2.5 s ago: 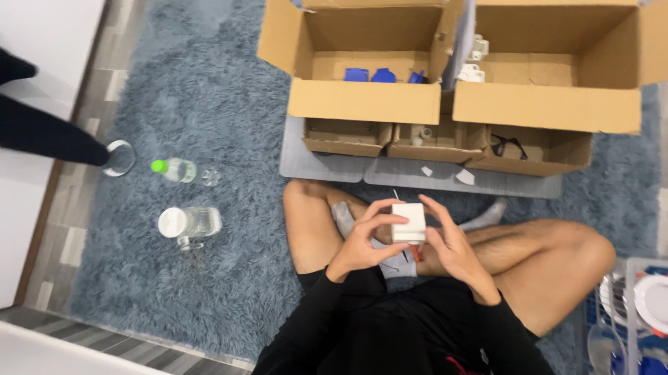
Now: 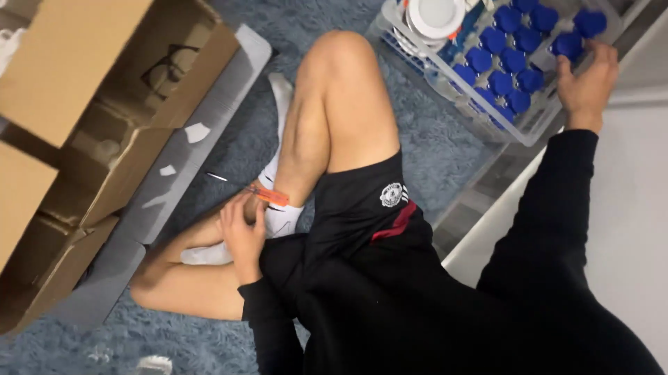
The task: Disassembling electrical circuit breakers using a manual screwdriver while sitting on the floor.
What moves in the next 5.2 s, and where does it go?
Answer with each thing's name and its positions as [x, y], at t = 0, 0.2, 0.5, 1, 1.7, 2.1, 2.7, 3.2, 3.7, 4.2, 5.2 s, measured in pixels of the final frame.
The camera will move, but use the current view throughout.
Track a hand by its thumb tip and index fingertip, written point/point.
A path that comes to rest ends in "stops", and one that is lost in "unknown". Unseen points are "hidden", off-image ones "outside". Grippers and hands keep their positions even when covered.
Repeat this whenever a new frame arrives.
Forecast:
white socket with blue cover: [568, 48] [581, 30] [523, 60] [414, 117] [224, 217] [212, 222] [209, 216] stops
small white threaded cable gland: hidden hidden hidden hidden [221, 220] [205, 225] [203, 221] [202, 224] [195, 239] stops
left hand: [266, 207]/[254, 195] [274, 203]/[264, 193] [336, 200]/[332, 187] [319, 220]/[302, 203] [235, 238]/[202, 225] [225, 232]/[195, 218] [207, 228]/[197, 214] [213, 218]/[201, 224] [203, 235]/[193, 228] [208, 224]/[184, 231] [202, 233]/[187, 223]
right hand: [561, 62]/[587, 44] [563, 61]/[593, 24] unknown

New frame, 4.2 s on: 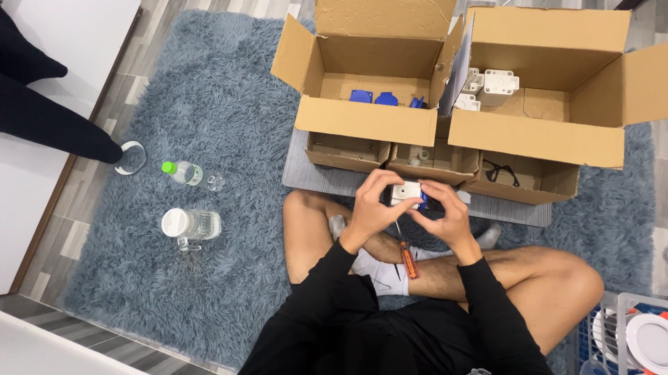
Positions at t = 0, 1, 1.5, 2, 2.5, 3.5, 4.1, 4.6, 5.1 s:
orange-handled screwdriver: [405, 251] [405, 251] [405, 251] [405, 251] [405, 251] [410, 250] [434, 236] [514, 231] [505, 225]
small white threaded cable gland: [402, 192] [403, 192] [400, 193] [430, 163] hidden hidden hidden hidden hidden
left hand: [416, 197]/[405, 185] [403, 196]/[412, 184] [414, 194]/[411, 183] [436, 169]/[428, 168] [437, 188]/[436, 177] [422, 207]/[421, 188] stops
right hand: [409, 208]/[421, 186] [409, 207]/[421, 186] [409, 207]/[421, 187] [409, 206]/[423, 188] [408, 208]/[422, 189] [420, 276]/[411, 250] [445, 247]/[444, 238] [554, 243]/[555, 235] [544, 235]/[543, 228]

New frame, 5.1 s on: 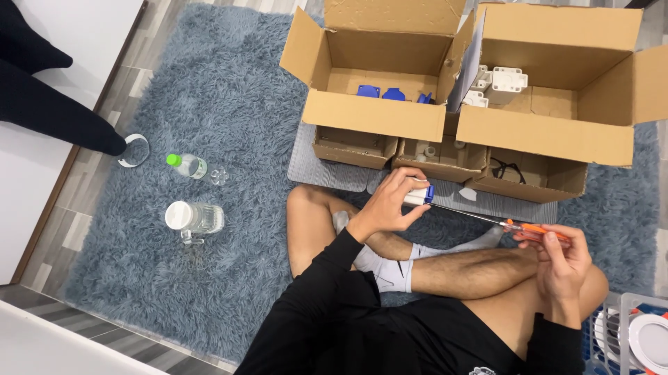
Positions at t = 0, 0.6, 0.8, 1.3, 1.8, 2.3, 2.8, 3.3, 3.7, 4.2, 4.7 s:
right hand: [550, 236]/[549, 228] [550, 230]/[546, 225] [547, 227]/[538, 227] [538, 238]/[539, 227] [528, 234]/[525, 228] [528, 230]/[523, 227] [525, 229]/[519, 224] [531, 227]/[520, 223] [523, 244]/[532, 227] [525, 241]/[533, 229] [527, 238]/[530, 228]

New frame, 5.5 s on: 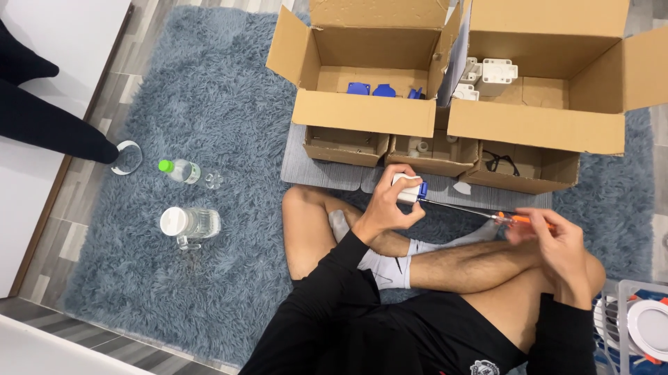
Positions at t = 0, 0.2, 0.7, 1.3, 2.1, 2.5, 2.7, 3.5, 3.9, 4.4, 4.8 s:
orange-handled screwdriver: [503, 218] [505, 219] [506, 217] [508, 217] [509, 218] [506, 221] [506, 222] [517, 224] [520, 224] [520, 224] [518, 218]
left hand: [416, 204]/[419, 181] [415, 204]/[419, 182] [416, 204]/[420, 182] [417, 204]/[420, 181] [417, 205]/[420, 181] [417, 204]/[420, 182] [416, 205]/[419, 183] [427, 201]/[432, 196] [383, 162]/[387, 160] [369, 154]/[366, 156] [421, 205]/[421, 177]
right hand: [528, 218]/[519, 211] [527, 223]/[527, 213] [528, 223]/[527, 215] [529, 225]/[532, 212] [528, 233]/[534, 221] [533, 221]/[523, 211] [531, 222]/[524, 217] [539, 238]/[543, 229] [544, 238]/[546, 230] [544, 239]/[546, 230] [545, 238]/[545, 222]

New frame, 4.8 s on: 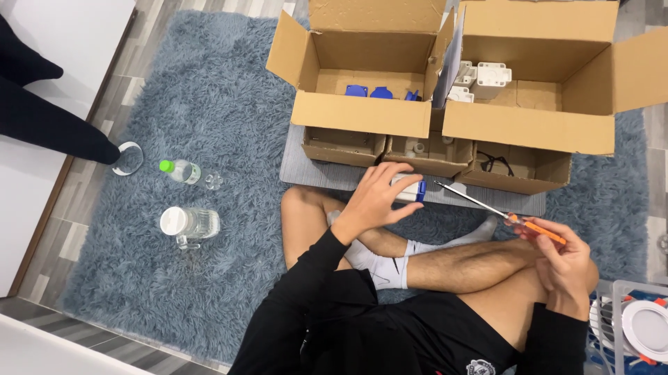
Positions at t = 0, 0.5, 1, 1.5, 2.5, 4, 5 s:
left hand: [419, 203]/[418, 176] [420, 207]/[426, 182] [416, 211]/[419, 198] stops
right hand: [539, 238]/[539, 222] [549, 232]/[546, 224] [547, 234]/[542, 227] [539, 232]/[535, 226] [523, 234]/[522, 224] [516, 240]/[523, 224] [523, 237]/[528, 223]

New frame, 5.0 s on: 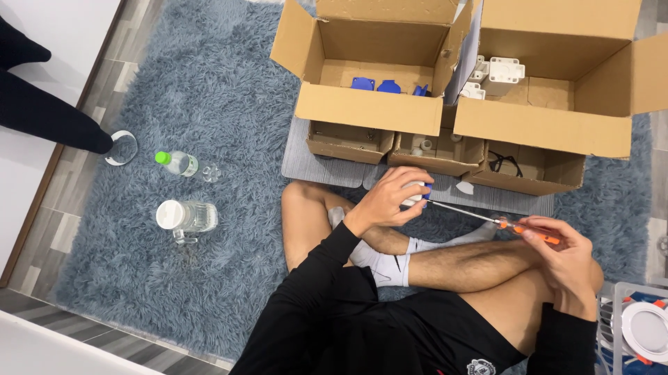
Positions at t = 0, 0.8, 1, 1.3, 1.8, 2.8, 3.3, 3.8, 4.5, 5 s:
orange-handled screwdriver: [505, 224] [507, 225] [505, 228] [507, 224] [507, 226] [515, 228] [521, 230] [528, 230] [520, 229] [520, 229]
left hand: [422, 202]/[426, 195] [422, 203]/[425, 196] [422, 202]/[425, 196] [422, 203]/[425, 195] [420, 205]/[425, 196] [426, 201]/[432, 191] [407, 181]/[412, 177] [371, 149]/[368, 151] [423, 202]/[425, 172] [420, 202]/[427, 186]
right hand: [527, 236]/[532, 223] [524, 242]/[530, 222] [531, 227]/[523, 224] [525, 242]/[532, 226] [527, 240]/[533, 227] [532, 245]/[536, 235] [540, 247]/[543, 239] [545, 248]/[550, 239] [551, 241]/[552, 233] [555, 239]/[554, 231]

